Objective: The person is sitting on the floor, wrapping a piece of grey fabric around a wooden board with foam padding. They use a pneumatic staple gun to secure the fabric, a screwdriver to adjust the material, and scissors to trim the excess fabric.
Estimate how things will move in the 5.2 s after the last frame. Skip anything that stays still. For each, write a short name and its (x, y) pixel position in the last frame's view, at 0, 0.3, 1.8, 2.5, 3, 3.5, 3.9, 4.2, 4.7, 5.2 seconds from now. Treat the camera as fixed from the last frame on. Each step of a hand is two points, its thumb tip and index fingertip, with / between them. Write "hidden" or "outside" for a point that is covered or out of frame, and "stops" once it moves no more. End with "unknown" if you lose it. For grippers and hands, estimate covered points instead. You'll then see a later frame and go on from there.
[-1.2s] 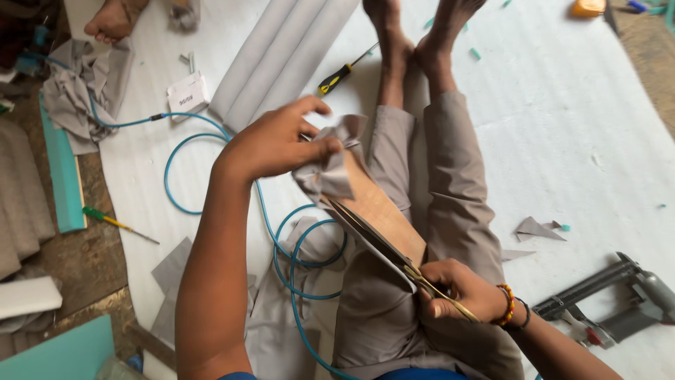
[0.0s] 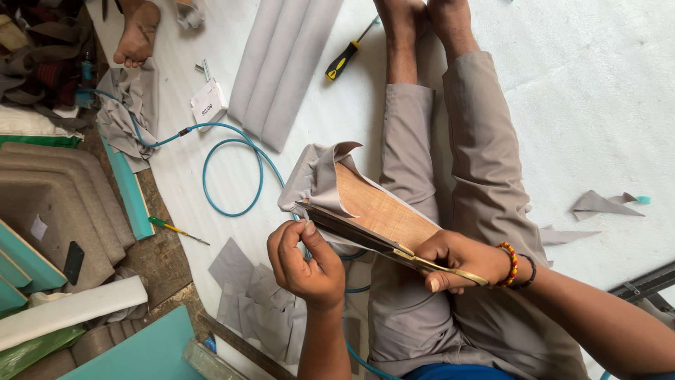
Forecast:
large brass-handled scissors: (395, 251) (394, 262) (385, 271) (466, 217) (547, 109) (473, 194) stops
wooden board wrapped in grey fabric: (364, 206) (365, 208) (361, 212) (357, 215) (354, 219) (350, 233) (309, 215) (303, 229) (316, 231) (328, 252)
left hand: (305, 223)/(300, 221) (299, 228)/(295, 225) (293, 227)/(290, 222) (292, 219)/(290, 215) (296, 219)/(290, 210) (259, 200)/(299, 153) (254, 220)/(305, 171) (260, 222)/(306, 173) (269, 212)/(308, 187) (273, 208)/(306, 188)
right hand: (431, 288)/(445, 282) (422, 300)/(438, 293) (414, 314)/(435, 297) (452, 228)/(464, 228) (527, 135)/(560, 143) (416, 199)/(416, 192) (266, 243)/(275, 243) (286, 251)/(289, 250) (277, 244)/(296, 251) (285, 249)/(301, 250)

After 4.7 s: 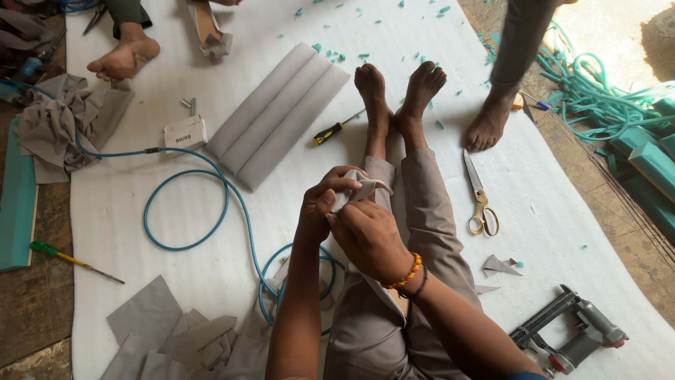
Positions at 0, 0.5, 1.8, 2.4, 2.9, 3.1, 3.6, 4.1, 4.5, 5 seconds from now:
large brass-handled scissors: (480, 196) (480, 196) (491, 201) (501, 210) (471, 268) (446, 269) (436, 261) (429, 263) (422, 272) (442, 272)
wooden board wrapped in grey fabric: (364, 216) (369, 237) (406, 218) (417, 224) (411, 220) (409, 225) (414, 224) (412, 223) (408, 227) (403, 228)
left hand: (329, 195)/(354, 188) (329, 194)/(349, 190) (363, 197)/(355, 190) (362, 191)/(364, 187) (349, 199)/(359, 192) (345, 203)/(355, 195) (355, 197)/(355, 195) (355, 197)/(353, 199) (347, 204)/(349, 205) (337, 205)/(336, 206)
right hand: (331, 221)/(348, 228) (332, 231)/(351, 229) (496, 233)/(499, 225) (494, 238)/(497, 240) (484, 319)/(468, 322) (460, 323)/(451, 329) (444, 312)/(442, 325) (435, 315)/(435, 332) (419, 327)/(426, 336) (443, 327)/(445, 329)

